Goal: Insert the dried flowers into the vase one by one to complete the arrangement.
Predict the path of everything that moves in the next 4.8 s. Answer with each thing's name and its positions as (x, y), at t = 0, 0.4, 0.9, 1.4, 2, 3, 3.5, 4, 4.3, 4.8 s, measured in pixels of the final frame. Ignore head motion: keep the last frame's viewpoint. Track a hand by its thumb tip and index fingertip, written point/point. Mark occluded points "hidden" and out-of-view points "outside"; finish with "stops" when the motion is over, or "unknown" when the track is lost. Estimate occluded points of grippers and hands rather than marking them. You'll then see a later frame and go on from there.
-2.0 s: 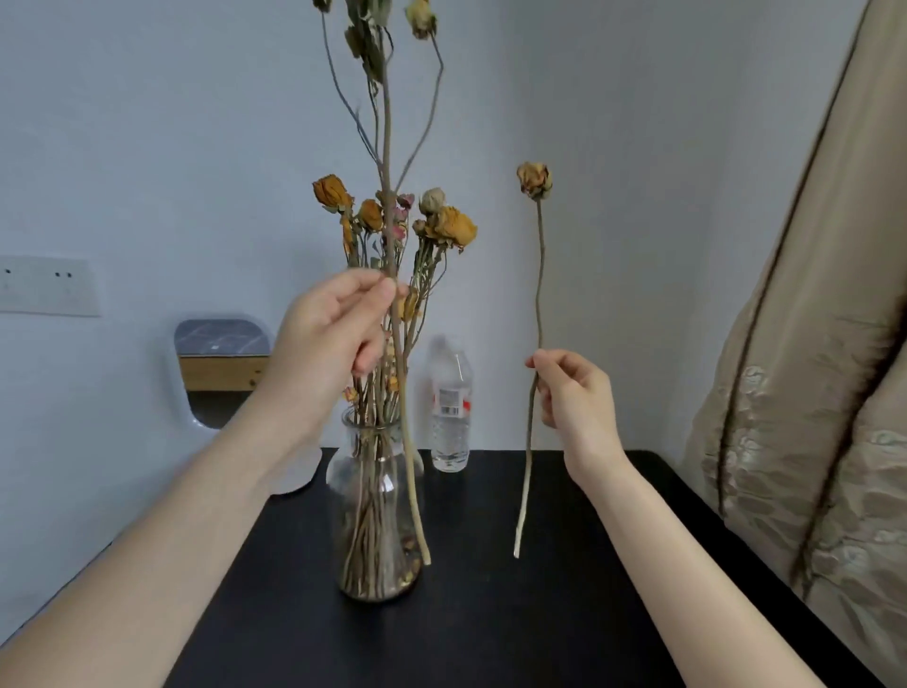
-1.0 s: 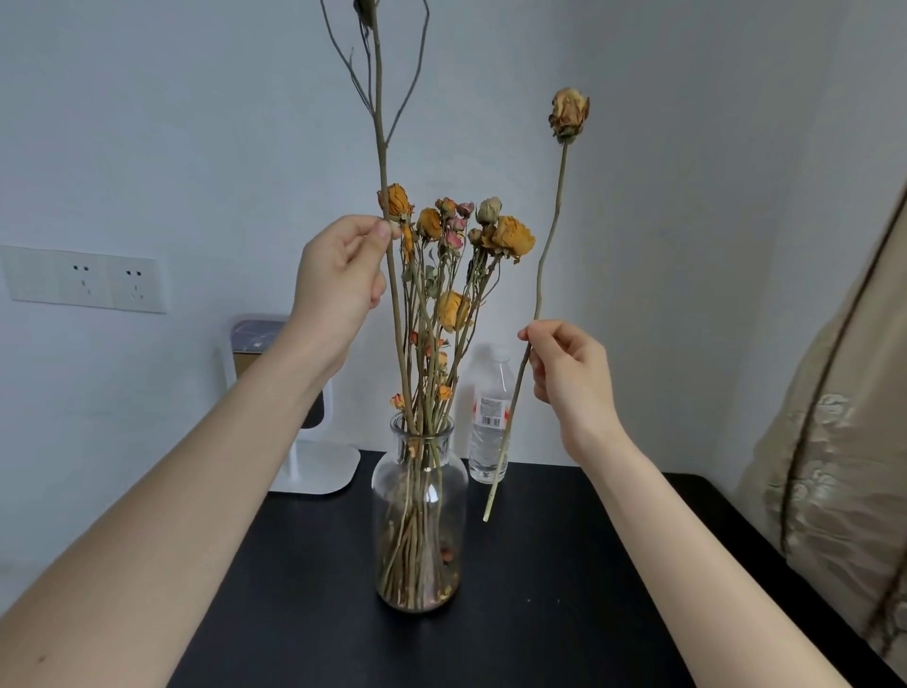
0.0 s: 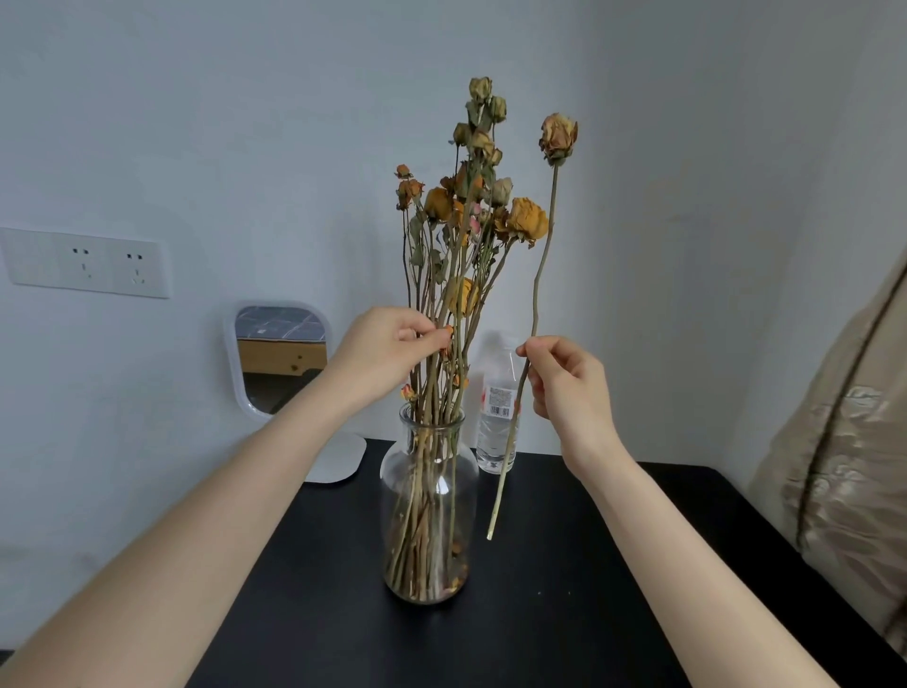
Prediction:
branched dried flower stem with small buds and leaves: (455, 312) (447, 346) (444, 370) (444, 368) (444, 368) hidden hidden hidden hidden hidden
dried pale peach rose: (534, 323) (529, 333) (529, 339) (531, 346) (570, 284) (498, 272) (461, 323) (458, 323) (452, 366) (463, 345)
left hand: (451, 327)/(451, 343) (449, 360)/(448, 366) (446, 383)/(444, 390) (454, 385)/(402, 365) (469, 435)/(422, 395) (452, 435)/(438, 409) stops
right hand: (532, 341)/(514, 354) (528, 349)/(511, 362) (528, 353)/(510, 368) (530, 358)/(513, 371) (558, 314)/(542, 324) (493, 285)/(481, 304) (443, 358)/(447, 378) (454, 307)/(452, 325) (446, 367)/(446, 378) (469, 317)/(470, 337)

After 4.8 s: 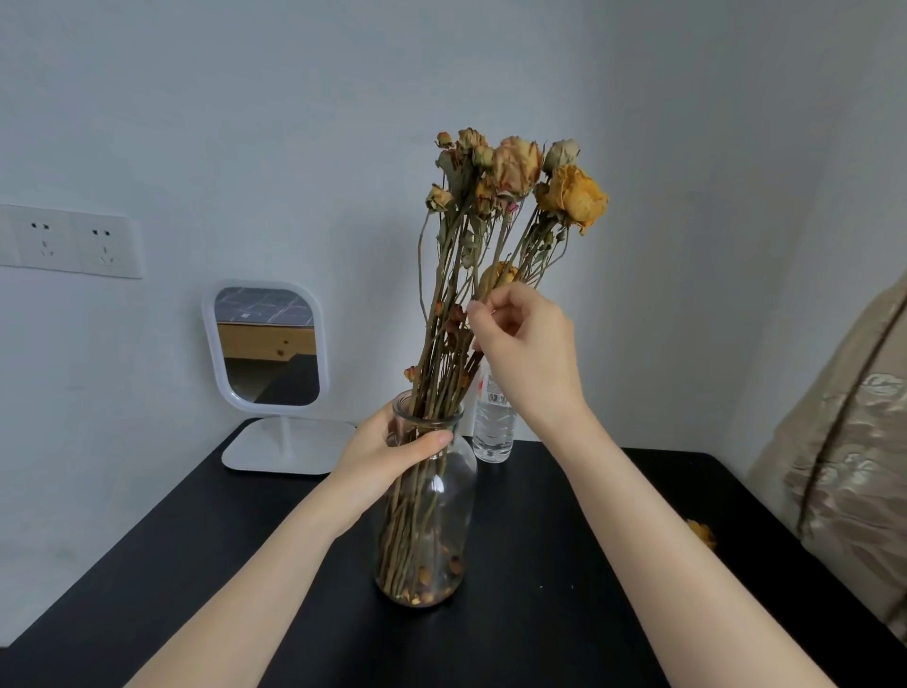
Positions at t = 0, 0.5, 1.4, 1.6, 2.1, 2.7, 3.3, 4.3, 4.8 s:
dried pale peach rose: (471, 329) (459, 364) (478, 374) stops
short dried yellow rose: (786, 639) (786, 639) (786, 639) (786, 639) outside (651, 471) (583, 301) (497, 291) (477, 370)
glass vase with dried flowers: (424, 504) (423, 503) (445, 510) stops
left hand: (452, 427)/(438, 401) (455, 433)/(444, 405) (466, 440)/(446, 406) (463, 434)/(445, 415) (463, 438)/(446, 422) (480, 436)/(436, 407) (478, 457)/(446, 409) (478, 450)/(448, 411) (477, 449)/(449, 410)
right hand: (473, 299)/(475, 321) (453, 331)/(457, 353) (682, 531)/(704, 525) (704, 584)/(737, 576) (716, 607)/(727, 610) (599, 391)/(597, 407) (587, 272)/(580, 284) (495, 261)/(492, 277) (477, 339)/(473, 349)

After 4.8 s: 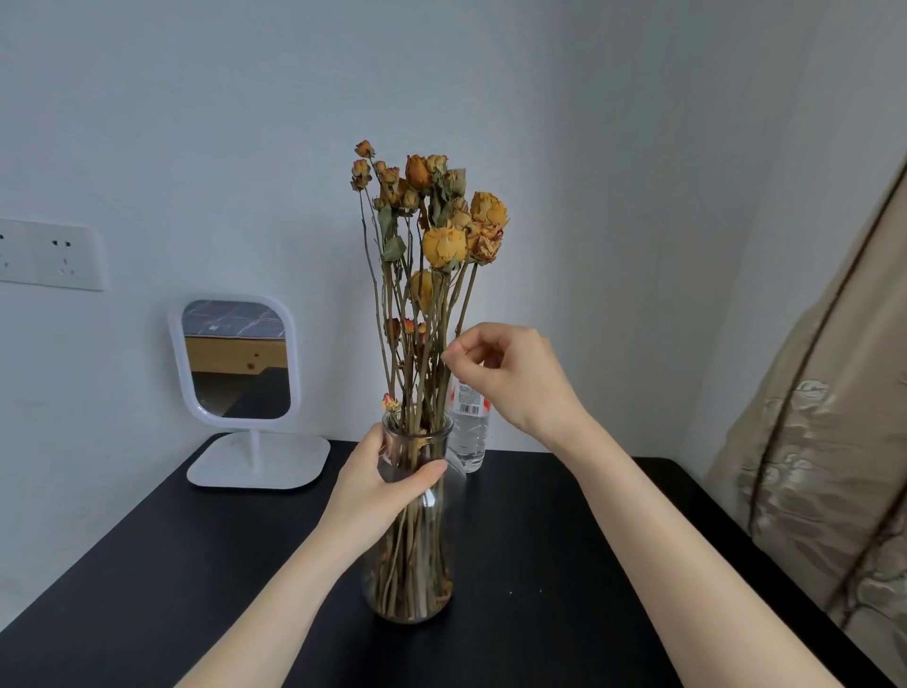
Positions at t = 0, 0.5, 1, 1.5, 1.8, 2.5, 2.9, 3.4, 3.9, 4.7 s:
dried pale peach rose: (445, 383) (445, 383) (445, 383) (445, 383) (445, 383) (440, 383) (434, 375) (425, 350) (423, 335) (419, 330)
short dried yellow rose: (441, 380) (429, 420) (422, 431) (420, 439) (420, 444) (418, 444) (412, 428) (406, 391) (405, 374) (402, 366)
glass vase with dried flowers: (412, 523) (411, 523) (411, 522) (410, 522) (411, 521) (413, 519) (409, 499) (403, 451) (404, 429) (402, 417)
left hand: (446, 458)/(419, 420) (448, 459)/(422, 429) (448, 457)/(422, 427) (448, 456)/(422, 426) (447, 457)/(421, 425) (428, 578)/(359, 473) (410, 551)/(365, 470) (404, 488)/(368, 430) (404, 461)/(369, 411) (404, 447)/(371, 401)
right hand: (444, 351)/(441, 361) (432, 402)/(431, 405) (429, 410)/(428, 418) (419, 409)/(428, 416) (417, 415)/(428, 420) (414, 535)/(444, 457) (402, 524)/(441, 442) (396, 467)/(430, 408) (398, 439)/(434, 389) (398, 427)/(428, 381)

